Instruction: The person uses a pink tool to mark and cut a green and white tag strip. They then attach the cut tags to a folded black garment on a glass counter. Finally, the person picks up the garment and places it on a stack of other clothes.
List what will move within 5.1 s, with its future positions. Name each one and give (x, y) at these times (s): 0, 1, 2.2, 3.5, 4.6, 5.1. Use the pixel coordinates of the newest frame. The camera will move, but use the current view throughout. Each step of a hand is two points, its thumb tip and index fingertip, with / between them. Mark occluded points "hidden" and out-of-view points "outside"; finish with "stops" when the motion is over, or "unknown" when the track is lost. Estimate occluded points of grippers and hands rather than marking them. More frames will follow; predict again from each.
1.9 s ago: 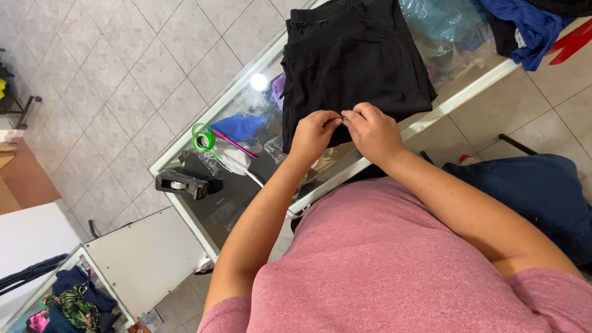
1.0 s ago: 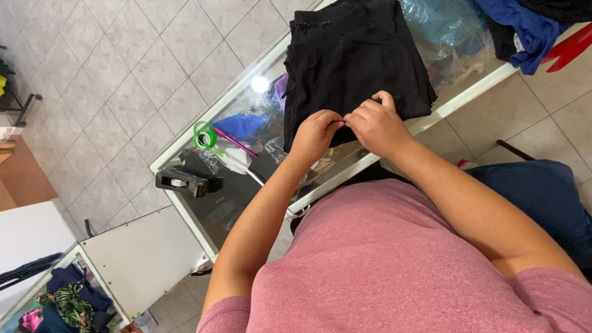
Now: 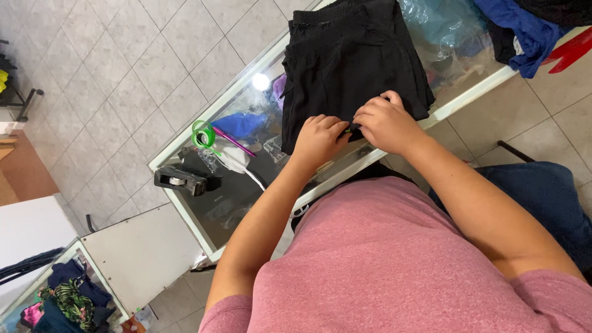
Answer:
green and white tag strip: (228, 161) (228, 161) (228, 161) (226, 170) (213, 177) (213, 176)
left hand: (349, 134)/(346, 125) (349, 136)/(352, 126) (281, 197)/(271, 187) (211, 200)/(204, 192) (215, 191)/(212, 185) (213, 190)/(213, 184)
right hand: (359, 126)/(357, 122) (367, 132)/(361, 127) (342, 151)/(339, 132) (229, 187)/(225, 181) (214, 189)/(213, 187) (222, 186)/(214, 189)

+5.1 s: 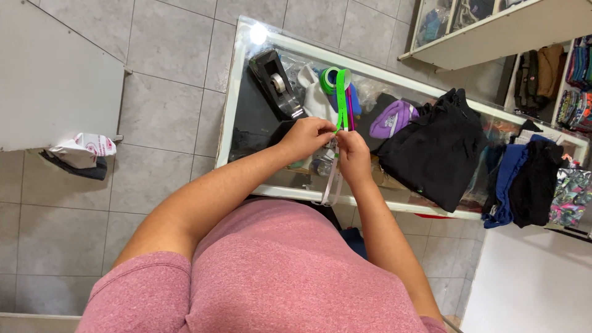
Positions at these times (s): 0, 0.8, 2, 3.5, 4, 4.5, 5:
small green tag: hidden hidden (306, 156) (286, 158) (287, 159) (285, 159) (297, 148)
left hand: (334, 136)/(336, 130) (329, 129)/(331, 128) (303, 160)/(305, 155) (281, 158)/(287, 158) (278, 155)/(287, 159) (276, 156)/(285, 158) (287, 152)/(295, 150)
right hand: (342, 140)/(336, 136) (335, 140)/(334, 139) (309, 156)/(308, 158) (293, 108)/(294, 112) (297, 121)/(297, 124) (297, 125)/(298, 124) (322, 156)/(321, 156)

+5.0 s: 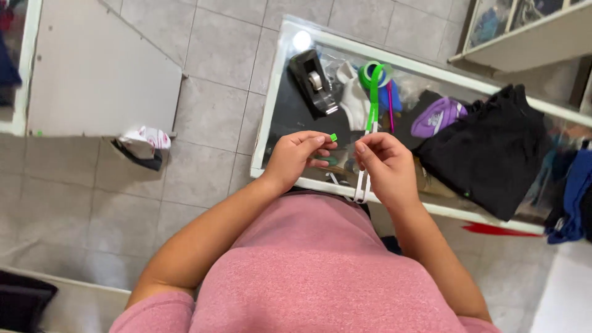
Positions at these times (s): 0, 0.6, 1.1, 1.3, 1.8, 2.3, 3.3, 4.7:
small green tag: (333, 137) (405, 179) (417, 187) (417, 188) (419, 189) (420, 191) (417, 195) (487, 217)
left hand: (323, 140)/(331, 139) (391, 179)/(399, 178) (410, 187)/(416, 186) (409, 188)/(415, 188) (407, 191)/(414, 188) (409, 193)/(415, 190) (409, 195)/(417, 193) (479, 196)/(482, 195)
right hand: (357, 145)/(357, 145) (412, 184)/(413, 180) (420, 187)/(422, 184) (420, 188)/(423, 186) (424, 190)/(427, 188) (424, 192)/(427, 189) (422, 191)/(424, 188) (491, 217)/(488, 216)

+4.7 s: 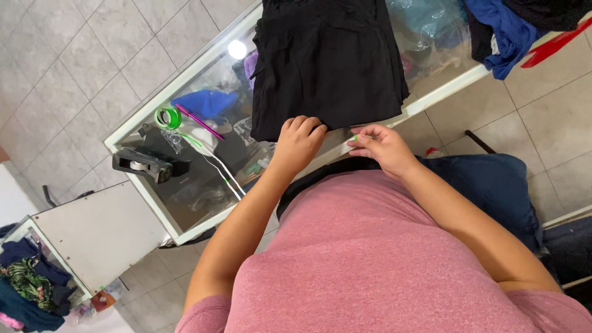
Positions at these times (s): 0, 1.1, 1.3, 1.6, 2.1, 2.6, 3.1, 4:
small green tag: (355, 138) (353, 135) (353, 127) (352, 126) (339, 116) (317, 125) stops
left hand: (322, 131)/(323, 129) (311, 107)/(303, 98) (311, 109)/(310, 110) (317, 129)/(312, 115) (312, 120)/(309, 111) (307, 123)/(308, 117) (309, 128)/(309, 119) (309, 130)/(309, 122)
right hand: (357, 136)/(358, 135) (353, 134)/(356, 133) (354, 126)/(356, 126) (354, 125)/(356, 124) (341, 120)/(344, 119) (319, 127)/(321, 124) (323, 124)/(324, 121) (321, 128)/(322, 125)

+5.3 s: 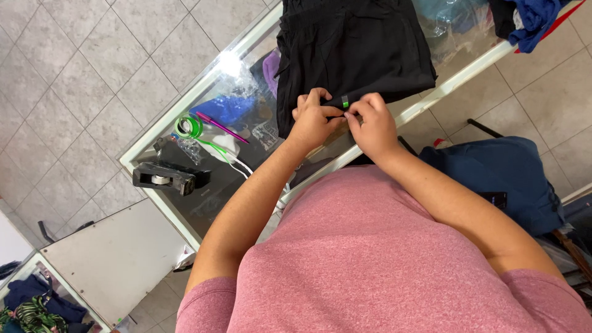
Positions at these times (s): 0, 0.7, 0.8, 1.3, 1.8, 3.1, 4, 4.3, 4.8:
left hand: (342, 121)/(340, 115) (341, 122)/(338, 108) (341, 119)/(338, 108) (341, 104)/(343, 93) (342, 108)/(345, 96) (342, 100)/(344, 94) (347, 106)/(348, 100) (346, 104)/(347, 100) (348, 112)/(354, 97)
right hand: (347, 114)/(353, 112) (346, 121)/(347, 110) (346, 123)/(346, 110) (349, 121)/(348, 111) (349, 121)/(348, 114) (351, 116)/(353, 115) (355, 117)/(354, 115) (355, 120)/(354, 119) (358, 121)/(358, 119)

